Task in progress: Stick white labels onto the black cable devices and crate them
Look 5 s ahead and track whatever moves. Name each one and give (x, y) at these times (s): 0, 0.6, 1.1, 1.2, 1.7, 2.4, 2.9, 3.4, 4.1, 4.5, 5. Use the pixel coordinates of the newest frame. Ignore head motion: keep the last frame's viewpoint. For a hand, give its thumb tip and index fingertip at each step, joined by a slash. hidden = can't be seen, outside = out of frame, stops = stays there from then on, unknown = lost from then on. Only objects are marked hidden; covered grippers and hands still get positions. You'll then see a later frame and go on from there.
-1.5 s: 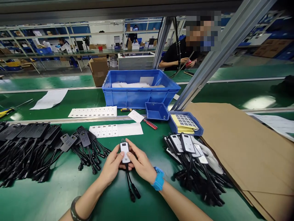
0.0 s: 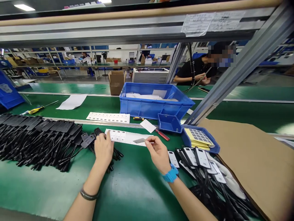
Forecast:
black cable device: (99, 136) (129, 152) (143, 166) (143, 166) (144, 168) (143, 167) (139, 162) (141, 157) (176, 160) stops
white label: (140, 141) (148, 152) (146, 157) (146, 157) (146, 159) (145, 160) (139, 155) (141, 151) (175, 155) stops
white label: hidden hidden (124, 135) (124, 135) (124, 135) (124, 135) (124, 135) (124, 135) (124, 135) (126, 139) (144, 149)
left hand: (112, 142)/(108, 133) (136, 151)/(133, 149) (147, 166)/(145, 155) (147, 166)/(145, 155) (149, 165)/(146, 155) (148, 165)/(145, 156) (139, 152)/(141, 151) (137, 148)/(139, 145) (118, 148)/(120, 140) (111, 143)/(112, 136) (109, 138)/(103, 135)
right hand: (146, 141)/(146, 142) (155, 147)/(154, 148) (149, 149)/(150, 151) (148, 149)/(149, 151) (148, 151)/(149, 152) (147, 151)/(149, 145) (139, 160)/(140, 142) (141, 158)/(142, 139) (127, 134)/(128, 132) (132, 138)/(131, 140) (150, 147)/(150, 148)

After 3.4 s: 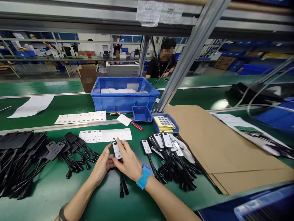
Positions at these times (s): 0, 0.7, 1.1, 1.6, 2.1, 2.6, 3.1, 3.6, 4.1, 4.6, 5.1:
black cable device: (118, 155) (148, 150) (148, 150) (148, 150) (148, 150) (148, 150) (148, 150) (148, 150) (148, 150) hidden hidden
black cable device: hidden hidden hidden (74, 148) (119, 161) (121, 164) (121, 164) (117, 160) (116, 161) (144, 145) (150, 149)
white label: (117, 150) (147, 145) (147, 145) (147, 145) (147, 145) (147, 145) (147, 145) (147, 145) (147, 145) hidden hidden
white label: (100, 136) (100, 136) (101, 140) (120, 147) (121, 155) (122, 157) (122, 157) (117, 155) (115, 156) (142, 141) (149, 144)
white label backing strip: (106, 136) (107, 138) (108, 142) (108, 142) (108, 142) (108, 142) (108, 142) (108, 142) (108, 142) (108, 142) (111, 144)
left hand: (110, 149)/(114, 144) (94, 152)/(96, 143) (85, 149)/(86, 140) (79, 145)/(74, 143) (121, 164)/(120, 152) (123, 163)/(122, 153) (123, 163)/(122, 153) (113, 152)/(118, 150) (117, 154)/(117, 150) (118, 159)/(116, 145) (125, 170)/(121, 151)
right hand: (117, 157)/(116, 138) (103, 135)/(104, 132) (105, 139)/(104, 141) (123, 145)/(123, 145) (122, 147)/(123, 148) (121, 149)/(121, 149) (122, 149)/(122, 149) (113, 163)/(116, 145) (118, 155)/(114, 144) (143, 148)/(142, 137) (102, 139)/(102, 136)

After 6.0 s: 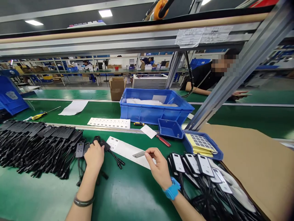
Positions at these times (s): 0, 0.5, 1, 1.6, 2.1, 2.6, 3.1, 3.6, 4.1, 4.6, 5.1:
black cable device: (97, 144) (103, 141) (140, 166) (146, 172) (147, 173) (147, 172) (139, 167) (145, 158) (182, 163) stops
white label: (140, 154) (143, 158) (149, 160) (147, 165) (148, 166) (148, 166) (139, 160) (144, 153) (181, 157) stops
white label: hidden hidden (120, 141) (120, 141) (120, 141) (120, 141) (120, 141) (120, 141) (120, 141) (119, 147) (129, 148)
white label backing strip: (131, 152) (131, 152) (131, 152) (131, 152) (131, 152) (131, 152) (131, 152) (131, 152) (136, 154) (139, 156) (140, 147)
left hand: (103, 145)/(98, 144) (107, 143)/(100, 134) (144, 166)/(142, 159) (150, 173)/(146, 161) (151, 173)/(148, 163) (151, 172)/(148, 163) (139, 158)/(141, 156) (137, 156)/(138, 149) (146, 177)/(142, 159) (149, 181)/(143, 158) (118, 147)/(114, 139)
right hand: (146, 153)/(146, 155) (150, 156)/(149, 156) (153, 152)/(152, 155) (148, 157)/(148, 158) (149, 157)/(148, 158) (148, 157)/(149, 151) (140, 165)/(139, 149) (145, 163)/(147, 145) (155, 153)/(152, 147) (120, 150)/(121, 144) (137, 148)/(136, 150)

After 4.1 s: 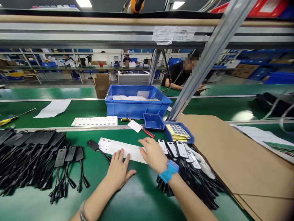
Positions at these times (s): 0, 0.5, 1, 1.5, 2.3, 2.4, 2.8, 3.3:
black cable device: (96, 147) (96, 147) (93, 147) (97, 147) (113, 154) (123, 159) (131, 167) (134, 169)
white label: (107, 145) (106, 147) (115, 146) (129, 150) (134, 149) (135, 149) (136, 157) (136, 157)
white label backing strip: (124, 150) (127, 152) (126, 143) stops
left hand: (135, 171)/(130, 154) (137, 174)/(131, 154) (106, 146)/(102, 139) (102, 144)/(95, 135) (116, 147)/(117, 145) (127, 157)/(125, 149) (136, 171)/(133, 154) (136, 170)/(134, 154)
right hand: (141, 147)/(138, 142) (108, 149)/(109, 143) (124, 145)/(123, 146) (135, 151)/(135, 151) (141, 147)/(139, 150) (141, 146)/(141, 150) (136, 151)/(136, 153) (135, 153)/(135, 155)

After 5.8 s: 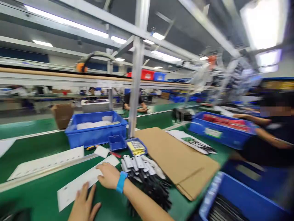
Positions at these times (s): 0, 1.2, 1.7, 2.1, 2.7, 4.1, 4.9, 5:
white label: (64, 198) (71, 183) (80, 185) (73, 188) (79, 197) (85, 210) hidden hidden
white label backing strip: hidden (90, 175) (97, 175) (97, 177) (99, 179) (101, 182) (66, 120) (69, 118)
right hand: (99, 178)/(97, 169) (77, 177)/(76, 176) (86, 176)/(85, 171) (78, 194)/(75, 194) (82, 197)/(79, 193) (85, 202)/(84, 197) unknown

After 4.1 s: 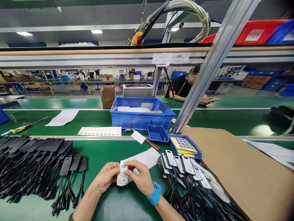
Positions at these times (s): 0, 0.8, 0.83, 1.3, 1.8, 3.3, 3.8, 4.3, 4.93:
black cable device: (64, 171) (64, 171) (64, 171) (64, 171) (61, 174) (139, 184) (140, 184) (137, 184) (134, 181)
white label: (124, 175) hidden hidden hidden (142, 181) (139, 177) (140, 178) (137, 178) (133, 174)
white label backing strip: (140, 161) (112, 97) (114, 95) hidden hidden hidden hidden hidden hidden
left hand: (125, 168)/(125, 172) (127, 90)/(126, 89) (132, 89)/(131, 88) (135, 129)/(133, 123) (66, 171)/(61, 167) (143, 186)/(140, 173) (143, 184)/(141, 173) (136, 175)/(139, 173) (135, 173)/(134, 167)

